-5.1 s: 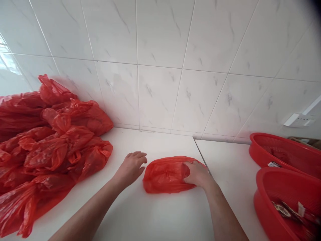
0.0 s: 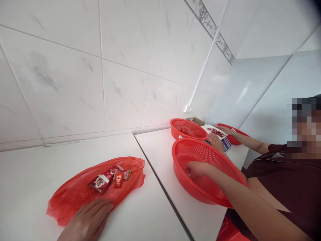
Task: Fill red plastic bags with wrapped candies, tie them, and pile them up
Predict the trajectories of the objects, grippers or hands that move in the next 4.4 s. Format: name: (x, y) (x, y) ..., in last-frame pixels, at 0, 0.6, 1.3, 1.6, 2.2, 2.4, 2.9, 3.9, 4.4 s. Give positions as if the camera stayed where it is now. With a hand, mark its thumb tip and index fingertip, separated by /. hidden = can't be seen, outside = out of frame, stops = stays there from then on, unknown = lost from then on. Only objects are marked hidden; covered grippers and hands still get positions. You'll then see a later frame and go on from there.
red plastic bag: (98, 187) (98, 187) (98, 187) (104, 192) (98, 182) (96, 187) (98, 192) (97, 185) (96, 177)
handful of wrapped candies: (109, 179) (109, 179) (109, 179) (109, 179) (93, 181) (95, 188) (99, 187) hidden hidden
red and white wrapped candy: hidden (180, 149) (97, 198) (97, 198) (92, 201) (90, 202) (85, 204) hidden hidden
left hand: (107, 218)/(113, 207) (105, 215)/(115, 212) (91, 211)/(102, 201) (57, 200)/(39, 190) (43, 176)/(43, 179) (48, 183)/(50, 179) (39, 212)/(41, 217) (13, 237)/(22, 195) (97, 177)/(91, 184)
right hand: (186, 168)/(187, 162) (180, 149)/(182, 148) (133, 168)/(138, 162) (138, 181)/(144, 184) (141, 150)/(143, 155) (136, 156)/(139, 162) (138, 171)/(143, 178) unknown

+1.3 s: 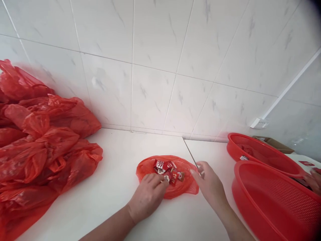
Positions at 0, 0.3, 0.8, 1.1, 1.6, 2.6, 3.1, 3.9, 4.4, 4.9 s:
red plastic bag: (168, 176) (169, 177) (172, 167) (173, 171) (167, 175) (167, 169) (162, 163) (168, 168) (165, 180) (167, 184)
handful of wrapped candies: (168, 169) (168, 169) (162, 165) (165, 171) (163, 172) hidden hidden hidden hidden hidden
red and white wrapped candy: (167, 178) (167, 178) (163, 178) (162, 179) (159, 179) hidden hidden hidden hidden hidden
left hand: (162, 186)/(169, 184) (143, 167)/(134, 156) (143, 149)/(140, 151) (148, 155)/(147, 152) (137, 170)/(137, 173) (133, 177)/(132, 156) (162, 163)/(159, 166) (153, 156)/(156, 154) (156, 161)/(159, 167) unknown
right hand: (193, 168)/(196, 165) (194, 183)/(197, 189) (205, 154)/(204, 160) (201, 159)/(201, 165) (198, 173)/(201, 182) unknown

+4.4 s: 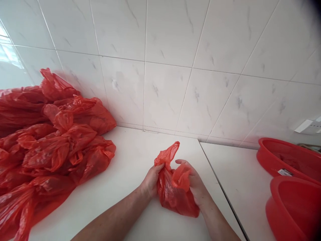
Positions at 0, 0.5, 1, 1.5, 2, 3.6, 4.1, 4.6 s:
red plastic bag: (176, 187) (178, 193) (177, 194) (180, 197) (182, 196) (153, 161) (60, 142) (70, 139)
right hand: (178, 173)/(178, 165) (176, 173)/(178, 178) (184, 168)/(176, 175) (179, 174)/(177, 170) (181, 176)/(178, 168) unknown

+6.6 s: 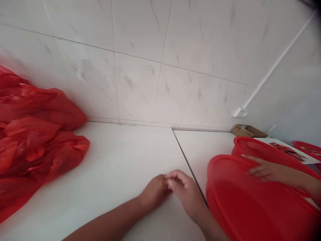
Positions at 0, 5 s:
left hand: (175, 189)/(173, 193) (13, 80)/outside

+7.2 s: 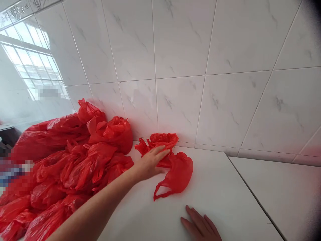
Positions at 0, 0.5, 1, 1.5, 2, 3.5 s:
red plastic bag: (178, 173) (208, 193) (213, 189) (229, 202) (212, 202) (227, 236)
left hand: (162, 170)/(169, 151) (204, 201)/(206, 181) (173, 180)/(178, 178) (195, 201)/(200, 197) unknown

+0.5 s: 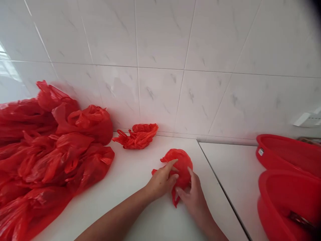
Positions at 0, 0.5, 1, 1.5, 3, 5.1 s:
red plastic bag: (179, 169) (183, 166) (193, 173) (182, 176) (190, 197) (182, 188)
left hand: (175, 175)/(178, 160) (152, 163)/(157, 162) (169, 177)/(173, 173) unknown
right hand: (180, 185)/(187, 168) (212, 173)/(208, 172) (216, 173)/(209, 170) (226, 170)/(218, 171) (213, 206)/(200, 193) (270, 216)/(254, 199)

